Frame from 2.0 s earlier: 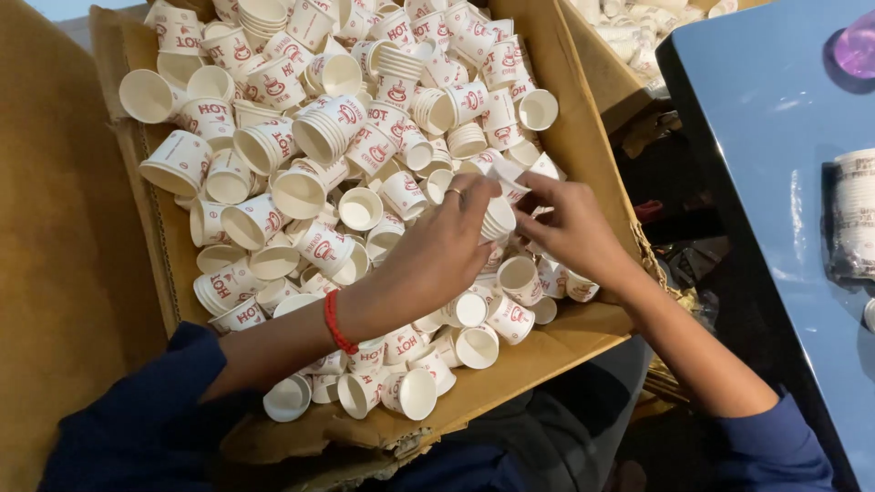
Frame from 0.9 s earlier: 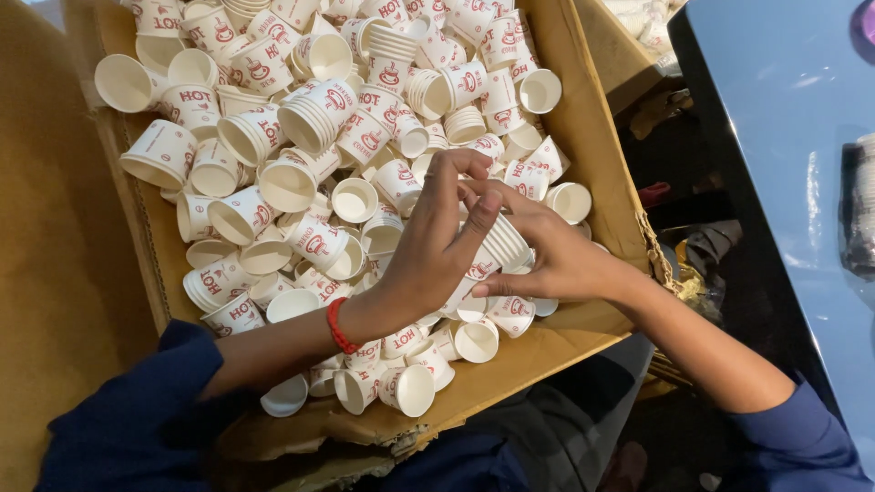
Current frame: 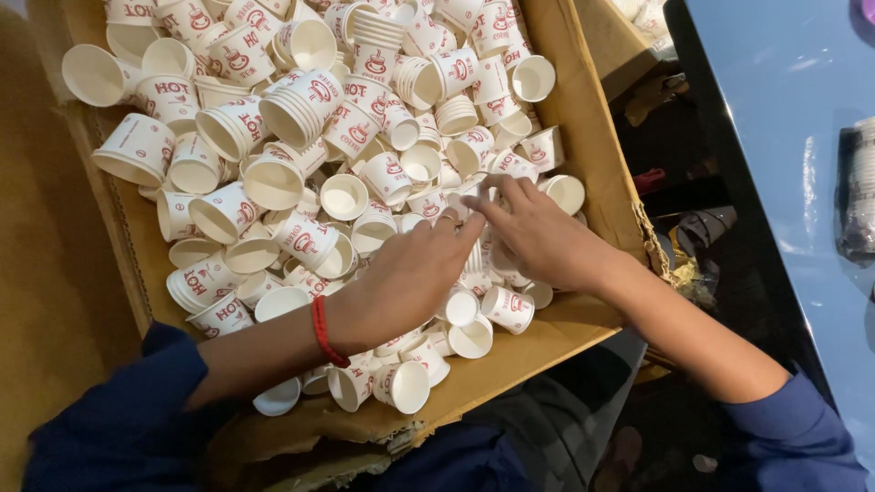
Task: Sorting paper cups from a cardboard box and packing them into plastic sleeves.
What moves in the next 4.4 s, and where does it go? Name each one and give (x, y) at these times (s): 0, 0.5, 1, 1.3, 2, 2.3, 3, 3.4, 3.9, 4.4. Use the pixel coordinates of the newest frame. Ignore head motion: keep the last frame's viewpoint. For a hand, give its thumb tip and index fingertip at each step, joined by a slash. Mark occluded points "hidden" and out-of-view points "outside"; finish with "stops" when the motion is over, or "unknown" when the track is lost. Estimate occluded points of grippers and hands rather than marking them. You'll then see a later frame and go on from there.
tall stack of nested paper cups: (468, 246) (466, 236) (463, 212) (469, 212) (467, 214) (488, 256) (500, 263) (488, 234) (505, 258) (509, 261)
short stack of paper cups: hidden hidden hidden hidden hidden hidden (490, 129) (567, 217) hidden hidden
white paper cup with red print: hidden hidden hidden hidden hidden hidden (511, 156) (629, 246) (572, 272) (577, 279)
left hand: (443, 263)/(477, 206) (446, 256)/(461, 206) (449, 233)/(453, 158) (440, 227)/(477, 147) (463, 250)/(466, 164) (460, 280)/(499, 218) (489, 289)/(525, 216) (488, 264)/(509, 198) (480, 288)/(525, 227) (488, 300)/(529, 214)
right hand: (493, 240)/(479, 191) (505, 251)/(480, 226) (516, 189)/(511, 171) (509, 216)/(491, 186) (498, 204)/(509, 178) (513, 130)/(510, 128) (489, 173)/(497, 135) (683, 216)/(617, 194) (581, 268)/(576, 294) (554, 267)/(546, 250)

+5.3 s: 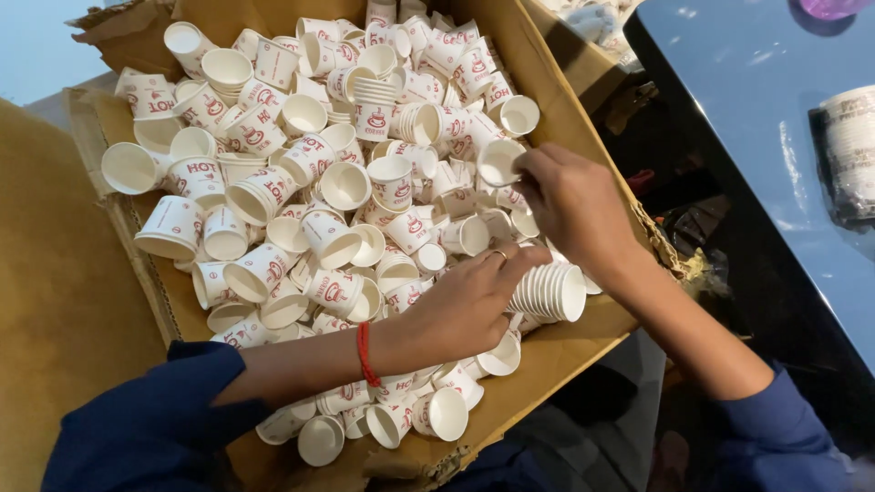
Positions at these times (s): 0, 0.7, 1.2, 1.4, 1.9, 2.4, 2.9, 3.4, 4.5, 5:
tall stack of nested paper cups: (541, 291) (537, 261) (552, 317) (552, 316) (556, 305) (564, 310) (538, 278) (558, 285) (550, 300) (541, 298)
short stack of paper cups: (375, 108) (375, 108) (375, 108) hidden hidden hidden (577, 175) (481, 203) stops
short stack of paper cups: (428, 124) (428, 124) (428, 124) (404, 143) (465, 166) (540, 195) (632, 231) (622, 278) hidden hidden
left hand: (500, 311)/(545, 252) (510, 303)/(544, 221) (519, 349)/(566, 280) (508, 339)/(564, 281) (513, 334)/(560, 264) (517, 337)/(569, 272) (517, 312)/(531, 241) (518, 322)/(557, 251) (551, 332)/(583, 255) (547, 316)/(574, 243)
right hand: (520, 194)/(516, 173) (584, 249)/(571, 225) (414, 203)/(376, 161) (446, 203)/(412, 181) (530, 252)/(520, 228) (452, 196)/(422, 179) (642, 243)/(610, 197) (610, 282)/(569, 233) (638, 254)/(659, 234) (596, 259)/(593, 243)

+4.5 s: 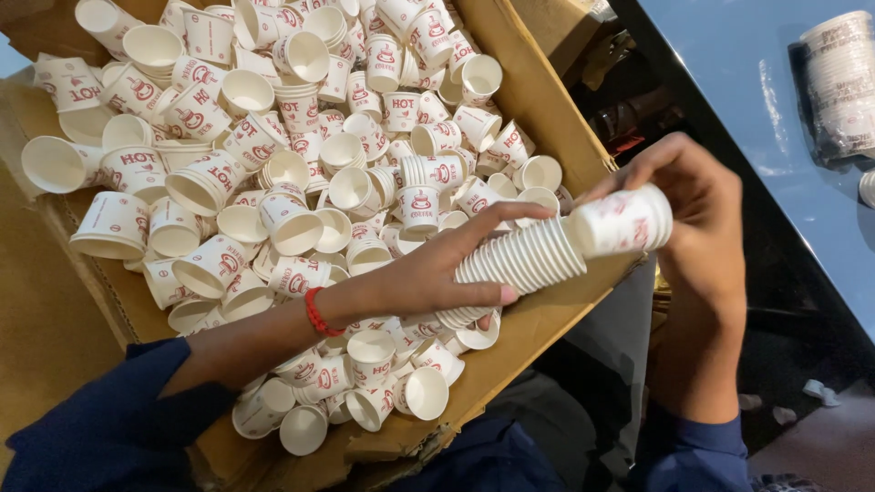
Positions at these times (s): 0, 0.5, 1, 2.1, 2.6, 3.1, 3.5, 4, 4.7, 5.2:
tall stack of nested paper cups: (509, 267) (501, 266) (491, 256) (489, 298) (465, 332) (581, 232) (565, 225) (562, 226) (553, 225) (555, 233)
left hand: (511, 300)/(541, 216) (505, 284)/(532, 204) (501, 267)/(530, 188) (492, 234)/(484, 216) (444, 233)/(455, 196) (462, 261)/(454, 249) (402, 229)/(408, 216) (366, 196)/(369, 191) (407, 180)/(399, 179) (468, 189)/(463, 78)
right hand: (599, 210)/(619, 186) (557, 219)/(552, 203) (577, 187)/(569, 158) (520, 320)/(487, 278) (453, 374)/(430, 280) (604, 283)/(588, 196) (578, 271)/(574, 194) (574, 264)/(573, 200) (563, 264)/(562, 197) (576, 278)/(556, 200)

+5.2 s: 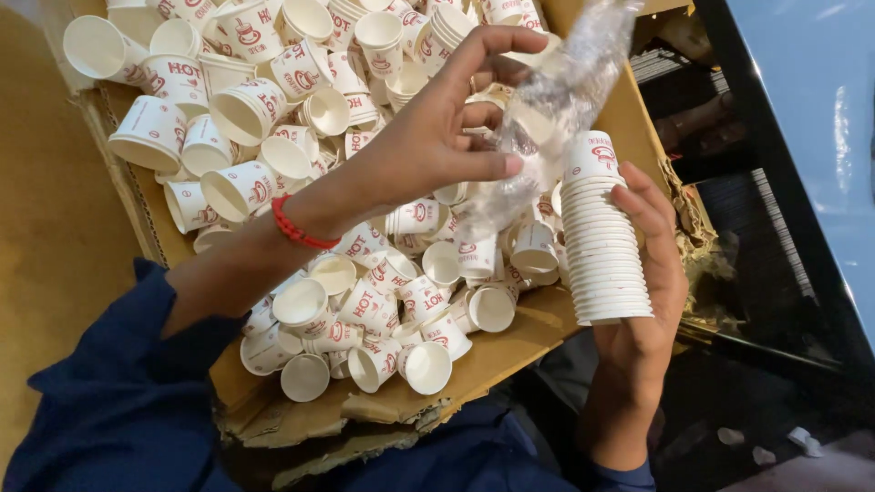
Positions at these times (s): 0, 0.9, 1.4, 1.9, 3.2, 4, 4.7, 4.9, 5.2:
tall stack of nested paper cups: (603, 232) (643, 233) (615, 209) (633, 213) (669, 248) (585, 356) (603, 336) (584, 331) (587, 329)
clear plastic sleeve: (554, 109) (576, 121) (544, 221) (560, 219) (549, 168) (555, 124) (511, 137) (513, 131) (549, 114)
left hand: (523, 171)/(541, 52) (478, 133)/(525, 125) (548, 230)/(523, 193) (553, 286)/(582, 187) (550, 176)/(529, 170) (540, 171)/(540, 159) (520, 216)/(591, 165) (521, 221)/(593, 180) (545, 214)/(601, 174)
right hand: (622, 282)/(608, 199) (678, 322)/(660, 201) (653, 301)/(649, 172) (650, 297)/(667, 184) (708, 367)/(706, 218) (578, 387)/(569, 313) (601, 355)/(601, 286) (580, 348)/(591, 285) (573, 344)/(590, 278)

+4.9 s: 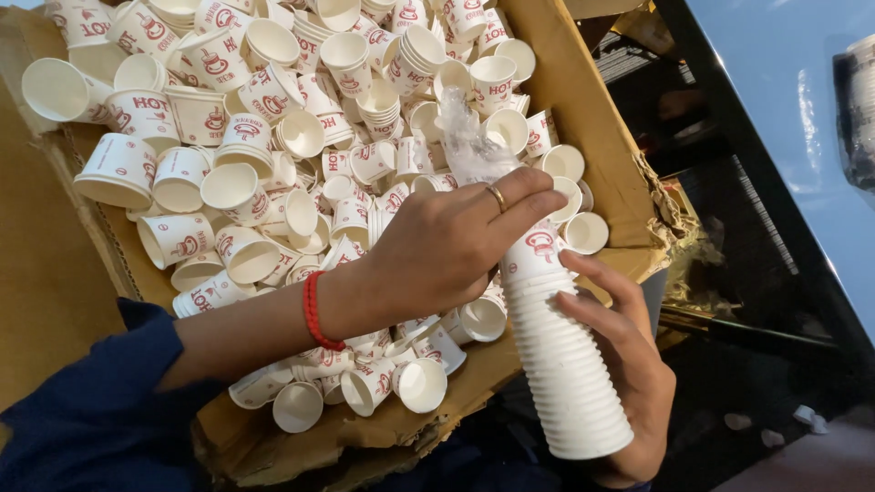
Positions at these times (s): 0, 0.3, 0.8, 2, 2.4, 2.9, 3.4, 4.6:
tall stack of nested paper cups: (561, 342) (563, 339) (538, 299) (582, 245) (579, 243) (563, 238) (562, 242) (491, 218)
clear plastic sleeve: (476, 148) (508, 130) (499, 118) (565, 64) (548, 69) (562, 93) (544, 129) (497, 223)
left hand: (493, 235)/(557, 191) (515, 226)/(563, 185) (500, 236)/(553, 186) (521, 249)/(560, 181) (527, 231)/(557, 192) (507, 232)/(535, 203) (532, 291)/(570, 259) (533, 317)/(566, 298)
right hand: (558, 359)/(564, 294) (550, 355)/(563, 288) (511, 336)/(531, 248) (630, 336)/(593, 201) (642, 308)/(593, 194) (572, 270)/(593, 228) (573, 271)/(600, 254) (778, 385)/(785, 381)

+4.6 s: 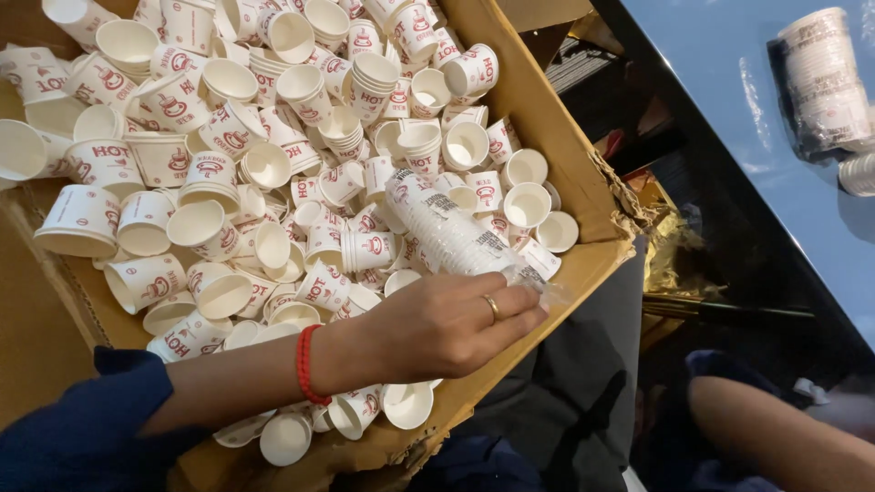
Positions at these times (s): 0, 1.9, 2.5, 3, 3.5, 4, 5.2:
tall stack of nested paper cups: (458, 239) (475, 240) (470, 228) (478, 239) (526, 273) (517, 279) (540, 262)
clear plastic sleeve: (465, 243) (480, 243) (476, 232) (486, 244) (548, 276) (526, 280) (540, 262)
left hand: (511, 331)/(539, 309) (517, 335)/(552, 309) (490, 297)/(538, 259) (516, 354)/(570, 318) (513, 325)/(553, 289) (508, 329)/(526, 295) (483, 225)/(478, 203)
right hand: (776, 368)/(782, 363) outside (552, 294)/(559, 272) (491, 315)/(503, 262) (528, 314)/(544, 289) (559, 309)/(589, 284) (549, 308)/(661, 303)

